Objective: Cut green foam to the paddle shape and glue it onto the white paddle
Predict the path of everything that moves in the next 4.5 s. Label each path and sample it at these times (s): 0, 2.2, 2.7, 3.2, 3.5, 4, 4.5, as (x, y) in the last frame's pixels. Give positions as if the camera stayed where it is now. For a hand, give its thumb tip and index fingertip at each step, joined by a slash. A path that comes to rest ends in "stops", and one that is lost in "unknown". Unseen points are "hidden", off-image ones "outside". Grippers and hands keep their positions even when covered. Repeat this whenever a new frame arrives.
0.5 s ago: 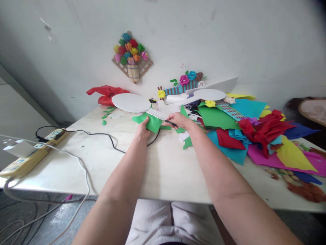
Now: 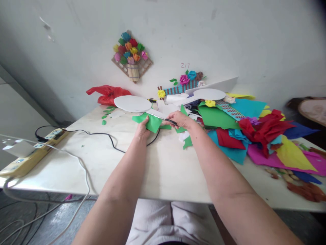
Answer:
green foam offcut: (152, 122) hidden hidden (154, 122) (156, 124) (156, 126) (157, 127)

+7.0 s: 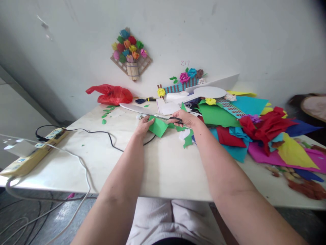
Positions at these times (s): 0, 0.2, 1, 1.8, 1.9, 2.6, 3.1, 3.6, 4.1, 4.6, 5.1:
black-handled scissors: (170, 118) (170, 118) (170, 119) (170, 119) (170, 119) (170, 120) (171, 119) (167, 119) (174, 103) (173, 105) (169, 114)
left hand: (156, 119)/(155, 119) (156, 119)/(155, 119) (155, 119)/(154, 119) (155, 120)/(154, 119) (156, 120)/(154, 119) (155, 121)/(154, 119) (154, 120)/(153, 118) (153, 119)/(152, 117) (150, 118)/(152, 117) (146, 113)/(148, 114) (149, 113)/(151, 115)
right hand: (165, 121)/(172, 123) (165, 121)/(172, 123) (164, 122)/(171, 123) (165, 123)/(171, 123) (165, 124)/(171, 124) (165, 124)/(173, 124) (166, 124)/(173, 123) (165, 125)/(168, 123) (169, 109)/(174, 107) (171, 111)/(174, 108) (168, 120)/(168, 115)

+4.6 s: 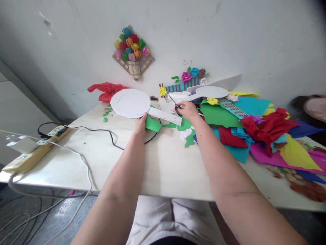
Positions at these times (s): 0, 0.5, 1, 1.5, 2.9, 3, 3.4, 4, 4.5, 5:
white paddle with green foam face: (138, 106) (145, 104) (146, 105) (146, 105) (170, 79) (172, 77) (163, 86) (148, 102) stops
black-handled scissors: (175, 104) (171, 113) (171, 112) (170, 111) (187, 96) (189, 95) (184, 97) (168, 111) (168, 112) (167, 114)
green foam offcut: (154, 125) (155, 126) (156, 124) (156, 125) (170, 113) (173, 115) (181, 121) (194, 122) stops
left hand: (148, 111)/(149, 113) (151, 112)/(152, 114) (153, 114)/(154, 114) (154, 115)/(154, 115) (157, 108)/(158, 110) (166, 110)/(165, 112) (173, 115)/(172, 113) (159, 114)/(158, 115) (162, 117)/(161, 118) (161, 117)/(160, 118)
right hand: (173, 111)/(176, 108) (169, 119)/(170, 114) stops

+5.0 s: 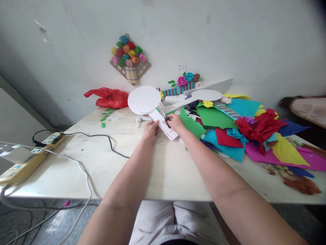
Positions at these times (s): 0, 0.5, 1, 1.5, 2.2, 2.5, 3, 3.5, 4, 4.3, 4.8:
white paddle with green foam face: (149, 106) (147, 104) (147, 104) (146, 105) (140, 100) (142, 99) (135, 108) stops
black-handled scissors: (165, 117) (164, 119) (164, 118) (163, 118) (157, 116) (155, 116) (157, 116) (158, 117) (158, 119) (157, 121) (161, 122)
left hand: (160, 120)/(159, 122) (157, 118)/(156, 120) (150, 114)/(155, 121) (153, 116)/(156, 121) (151, 116)/(152, 118) (150, 112)/(153, 113) (147, 115)/(150, 117) (149, 117)/(150, 114) (151, 117)/(150, 117) (147, 115)/(150, 116) (137, 116)/(147, 117)
right hand: (162, 122)/(164, 119) (161, 126)/(163, 122) (161, 125)/(163, 120) (161, 125)/(162, 120) (159, 122)/(159, 117) (157, 123)/(157, 118) unknown

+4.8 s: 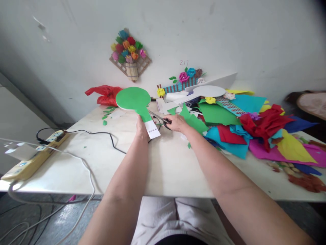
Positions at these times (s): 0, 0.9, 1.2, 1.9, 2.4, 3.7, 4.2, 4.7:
white paddle with green foam face: (137, 104) (138, 104) (139, 104) (138, 106) (139, 103) (151, 103) (151, 104) (152, 106)
left hand: (138, 113)/(148, 114) (139, 114)/(148, 114) (139, 113)/(148, 114) (138, 114)/(148, 114) (139, 113)/(149, 113) (155, 114)/(157, 115) (156, 114)/(158, 115) (157, 116)/(158, 117)

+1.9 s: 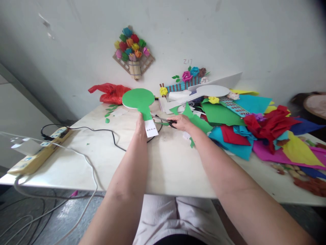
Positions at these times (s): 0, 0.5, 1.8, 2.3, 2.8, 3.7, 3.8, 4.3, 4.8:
white paddle with green foam face: (141, 104) (141, 102) (154, 102) stops
left hand: (141, 112)/(150, 112) (142, 111)/(151, 112) (158, 112)/(159, 114) (158, 112)/(160, 114) (159, 115)/(161, 115) stops
right hand: (170, 125)/(166, 120) (167, 124)/(167, 120) (163, 120)/(162, 122) (163, 120)/(162, 122) (165, 119)/(163, 119) (165, 120)/(164, 126) (164, 120)/(164, 126) (166, 120)/(165, 125) (167, 118)/(165, 121)

